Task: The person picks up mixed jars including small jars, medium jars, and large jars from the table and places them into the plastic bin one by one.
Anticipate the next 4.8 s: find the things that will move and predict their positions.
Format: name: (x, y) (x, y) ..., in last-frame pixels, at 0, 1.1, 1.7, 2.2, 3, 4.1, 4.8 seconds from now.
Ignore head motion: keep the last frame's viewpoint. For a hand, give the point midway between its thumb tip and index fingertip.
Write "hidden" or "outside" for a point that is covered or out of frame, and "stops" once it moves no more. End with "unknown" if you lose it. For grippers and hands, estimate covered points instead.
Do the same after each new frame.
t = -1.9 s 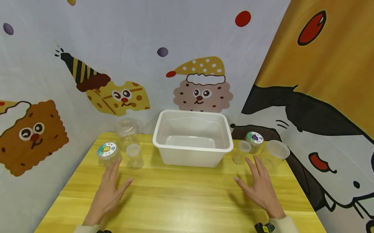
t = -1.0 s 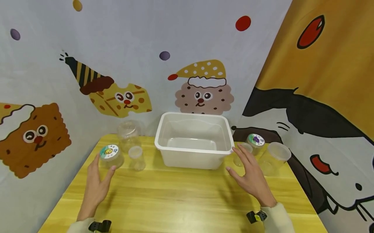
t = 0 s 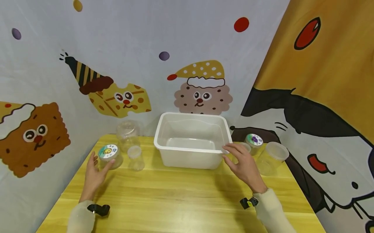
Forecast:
short clear jar with yellow cartoon lid label: (110, 156) (111, 156) (110, 156) (108, 149) (114, 137) (126, 131) (131, 130)
left hand: (102, 157) (107, 155) (104, 154) (102, 147) (108, 135) (122, 130) (129, 129)

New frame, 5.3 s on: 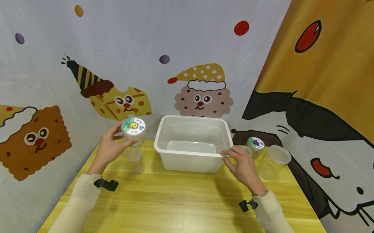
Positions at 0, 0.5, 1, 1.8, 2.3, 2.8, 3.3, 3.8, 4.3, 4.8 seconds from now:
short clear jar with yellow cartoon lid label: (134, 131) (138, 129) (144, 128) (153, 127) (160, 128) (171, 131) (189, 142) stops
left hand: (132, 129) (136, 127) (142, 127) (154, 127) (161, 128) (165, 129) (160, 128) (151, 130) (140, 134) (135, 142)

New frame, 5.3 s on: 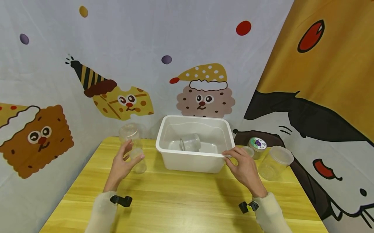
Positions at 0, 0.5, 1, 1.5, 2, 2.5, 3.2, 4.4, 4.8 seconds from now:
small narrow clear jar: (138, 161) (138, 161) (139, 160) (138, 160) (140, 160) (141, 155) (140, 145) (147, 133) (152, 129)
left hand: (137, 148) (138, 151) (139, 153) (139, 153) (141, 152) (142, 147) (141, 138) (151, 129) (157, 126)

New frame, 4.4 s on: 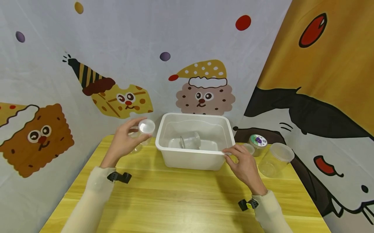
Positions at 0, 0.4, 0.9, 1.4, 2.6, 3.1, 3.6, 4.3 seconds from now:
small narrow clear jar: (146, 131) (150, 127) (159, 126) (168, 127) (207, 145) stops
left hand: (150, 127) (156, 124) (166, 124) (175, 126) (162, 119) (151, 116) (144, 117) (132, 122)

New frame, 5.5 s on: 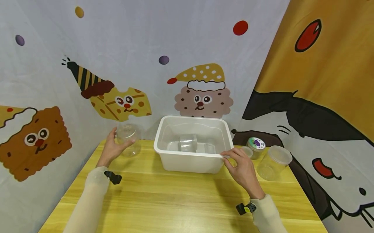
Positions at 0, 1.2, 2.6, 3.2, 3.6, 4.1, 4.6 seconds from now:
large clear jar with clear lid: (129, 140) (128, 141) (131, 143) (133, 142) (134, 138) (135, 133) (138, 129)
left hand: (124, 133) (124, 135) (125, 135) (129, 133) (129, 131) (132, 128) (134, 126)

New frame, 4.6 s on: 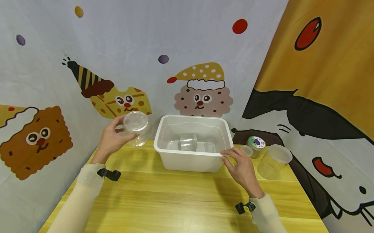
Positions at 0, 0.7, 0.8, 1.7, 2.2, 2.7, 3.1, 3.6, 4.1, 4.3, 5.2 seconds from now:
large clear jar with clear lid: (137, 128) (143, 122) (145, 121) (153, 119) (159, 120) (166, 122) (172, 126) (186, 141) stops
left hand: (134, 125) (141, 120) (143, 120) (154, 120) (160, 121) (168, 122) (173, 125) (172, 127) (166, 127) (165, 130) (171, 150)

